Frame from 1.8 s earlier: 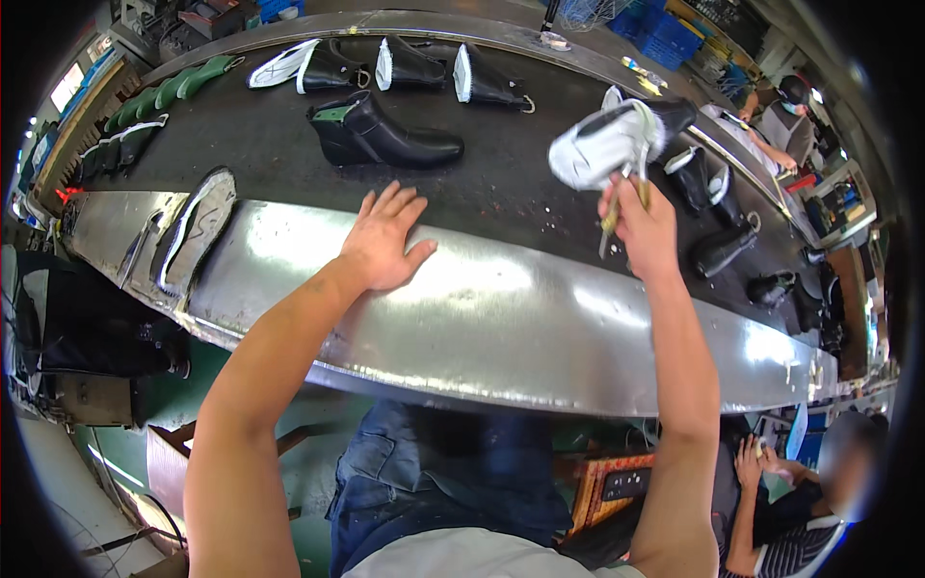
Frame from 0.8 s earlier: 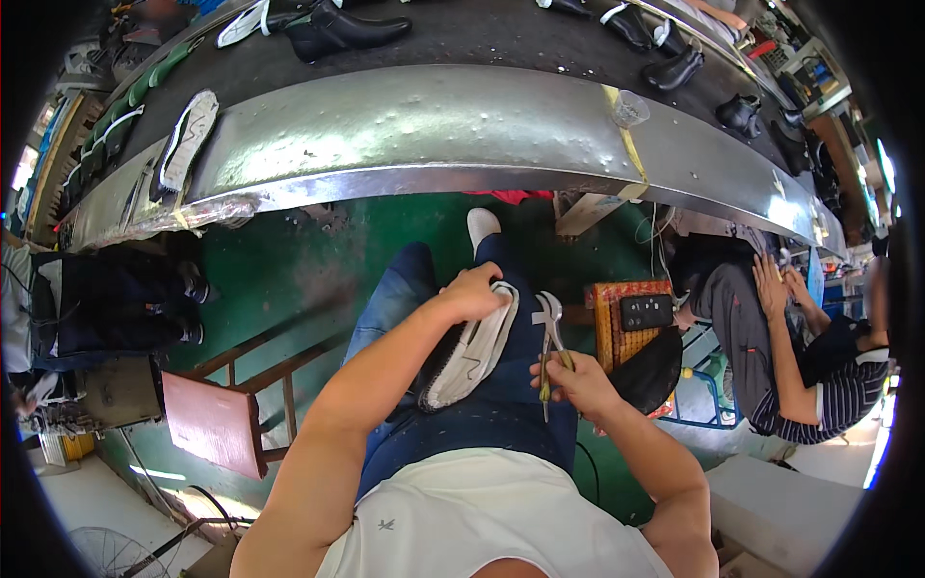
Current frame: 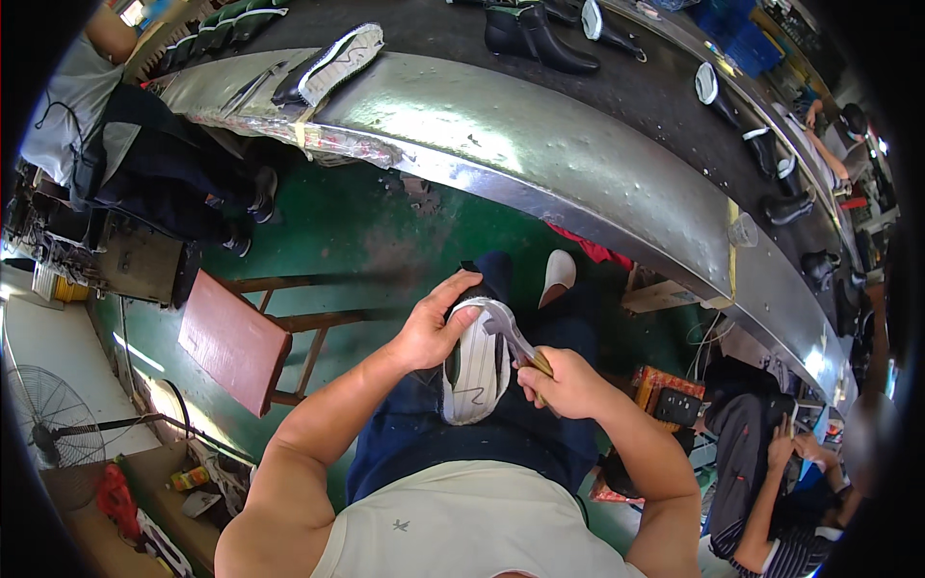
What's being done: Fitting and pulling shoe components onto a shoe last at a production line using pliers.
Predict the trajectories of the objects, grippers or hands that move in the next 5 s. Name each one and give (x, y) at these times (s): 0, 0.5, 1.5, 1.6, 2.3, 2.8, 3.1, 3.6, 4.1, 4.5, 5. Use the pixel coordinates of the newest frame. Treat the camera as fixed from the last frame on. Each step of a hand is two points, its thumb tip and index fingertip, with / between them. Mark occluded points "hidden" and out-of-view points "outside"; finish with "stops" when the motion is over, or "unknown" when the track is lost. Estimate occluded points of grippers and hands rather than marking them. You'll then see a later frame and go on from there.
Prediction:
black ankle boot on last with white insole: (474, 353) (468, 346) (548, 369) (551, 368) (560, 345) (563, 373) (566, 368) (570, 367) (556, 354) stops
metal lasting pliers: (516, 344) (542, 339) (569, 320) (573, 321) (594, 410) (584, 403) (583, 389) (583, 387) (563, 373) (588, 348) (588, 362)
left hand: (472, 311)/(477, 279) (459, 310)/(466, 277) (539, 410)/(542, 326) (544, 411)/(549, 328) (583, 311)/(567, 292) (549, 372)/(547, 357) (547, 375)/(549, 358) (548, 378)/(546, 375) (549, 345)/(541, 320) (554, 359)/(542, 316) (551, 358)/(564, 319)
right hand: (519, 375)/(521, 379) (530, 365)/(524, 359) (554, 334)/(543, 339) (554, 337)/(542, 342) (577, 421)/(569, 414) (583, 424)/(570, 420) (580, 426)/(578, 421) (589, 422)/(596, 418) (557, 395)/(564, 394) (598, 363)/(603, 358) (591, 371)/(582, 383)

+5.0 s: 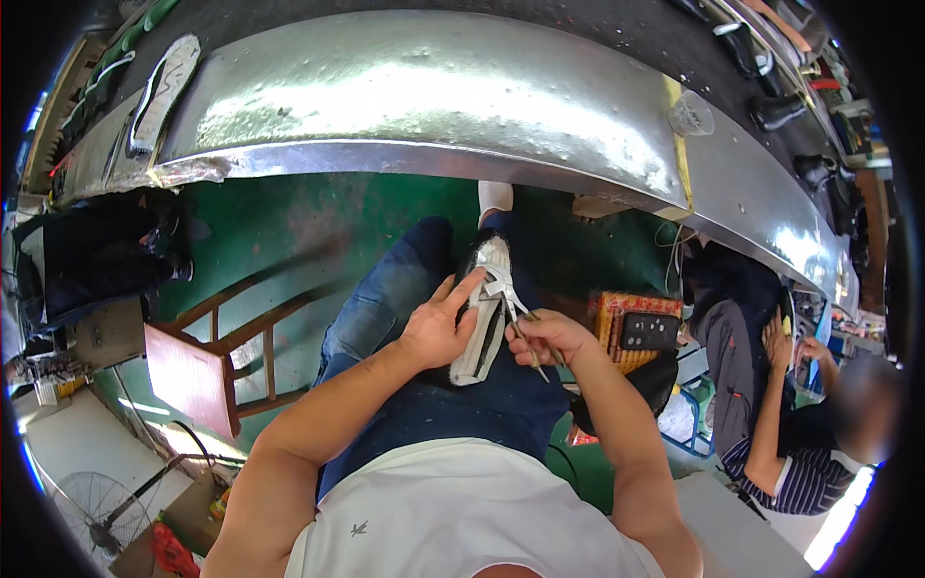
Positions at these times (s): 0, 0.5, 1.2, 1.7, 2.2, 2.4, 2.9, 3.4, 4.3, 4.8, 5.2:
black ankle boot on last with white insole: (481, 306) (481, 311) (477, 307) (477, 306) (474, 309) (476, 329) (465, 329) (468, 319) (410, 121) (368, 140) (302, 121)
metal lasting pliers: (515, 311) (503, 260) (494, 301) (488, 336) (534, 337) (574, 289) (540, 308) (537, 360) (465, 187) (484, 231) (452, 248)
left hand: (468, 316)/(473, 268) (473, 310)/(481, 271) (473, 317)/(440, 267) (466, 354)/(440, 278) (390, 277)/(467, 266) (417, 373)/(455, 289) (449, 321)/(443, 302) (473, 345)/(446, 286) (422, 46)/(333, 11) (422, 67)/(370, 22) (354, 32)/(333, 33)
right hand: (520, 322)/(513, 337) (514, 264)/(513, 285) (502, 325)/(516, 329) (498, 361)/(515, 358) (534, 330)/(506, 341) (566, 285)/(545, 290) (529, 338)/(525, 324) (531, 400)/(534, 386) (420, 197)/(427, 196) (478, 277)/(484, 257) (470, 297)/(472, 249)

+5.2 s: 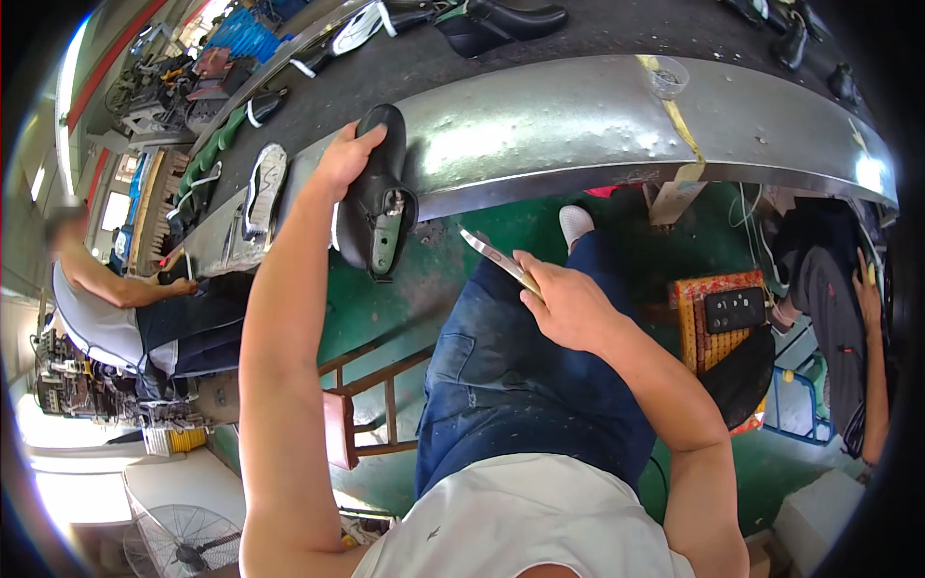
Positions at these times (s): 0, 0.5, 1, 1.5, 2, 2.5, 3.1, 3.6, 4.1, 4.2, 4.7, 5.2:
black ankle boot on last with white insole: (374, 195) (375, 199) (399, 203) (389, 196) (431, 239) (462, 290) (466, 302) (461, 294) (500, 335) (513, 350) (533, 335) (543, 348)
metal lasting pliers: (502, 260) (446, 219) (483, 257) (518, 287) (517, 345) (531, 374) (510, 346) (588, 367) (592, 384) (591, 373) (581, 322) (575, 376)
left hand: (386, 124)/(375, 128) (383, 124)/(372, 131) (404, 126)/(371, 125) (376, 124)/(356, 131) (365, 167)/(400, 170) (407, 220)/(437, 227) (419, 245)/(441, 252) (403, 250)/(421, 253) (514, 373)/(512, 322) (546, 423)/(558, 403) (526, 317)/(526, 302) (519, 377)/(526, 321)
right hand: (525, 296)/(520, 258) (502, 253)/(487, 201) (529, 308)/(538, 293) (524, 333)/(513, 326) (515, 307)/(491, 337) (568, 398)/(559, 350) (563, 363)/(551, 321) (590, 416)/(577, 412) (585, 304)/(552, 334) (579, 295)/(534, 328) (553, 357)/(572, 336) (592, 409)/(591, 380)

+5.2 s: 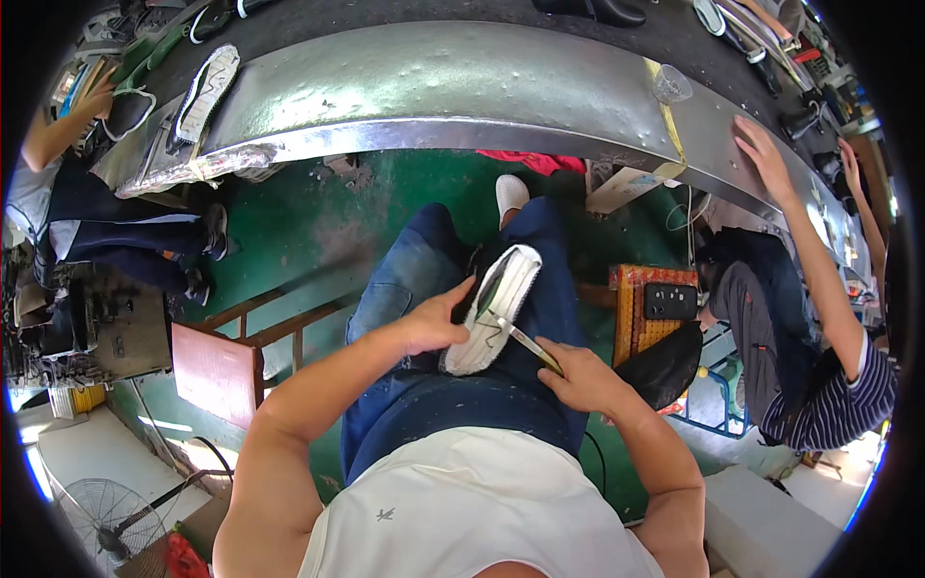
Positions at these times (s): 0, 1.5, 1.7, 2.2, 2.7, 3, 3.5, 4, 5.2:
black ankle boot on last with white insole: (488, 308) (495, 296) (496, 297) (496, 294) (498, 302) (498, 296) (471, 98) outside outside
metal lasting pliers: (523, 340) (527, 319) (525, 298) (541, 261) (527, 287) (521, 296) (703, 169) (691, 17) outside
left hand: (462, 335)/(471, 278) (468, 290)/(463, 278) (480, 299)/(469, 272) (497, 315)/(503, 277) (488, 324)/(459, 290) (498, 333)/(465, 288) (418, 142)/(413, 80) (466, 21)/outside (448, 31)/(454, 3)
right hand: (542, 375)/(539, 345) (538, 347)/(542, 325) (543, 325)/(547, 304) (550, 307)/(562, 315) (535, 319)/(538, 323) (534, 318)/(545, 331) (691, 210)/(683, 196) (703, 45)/(710, 25) (677, 1)/outside

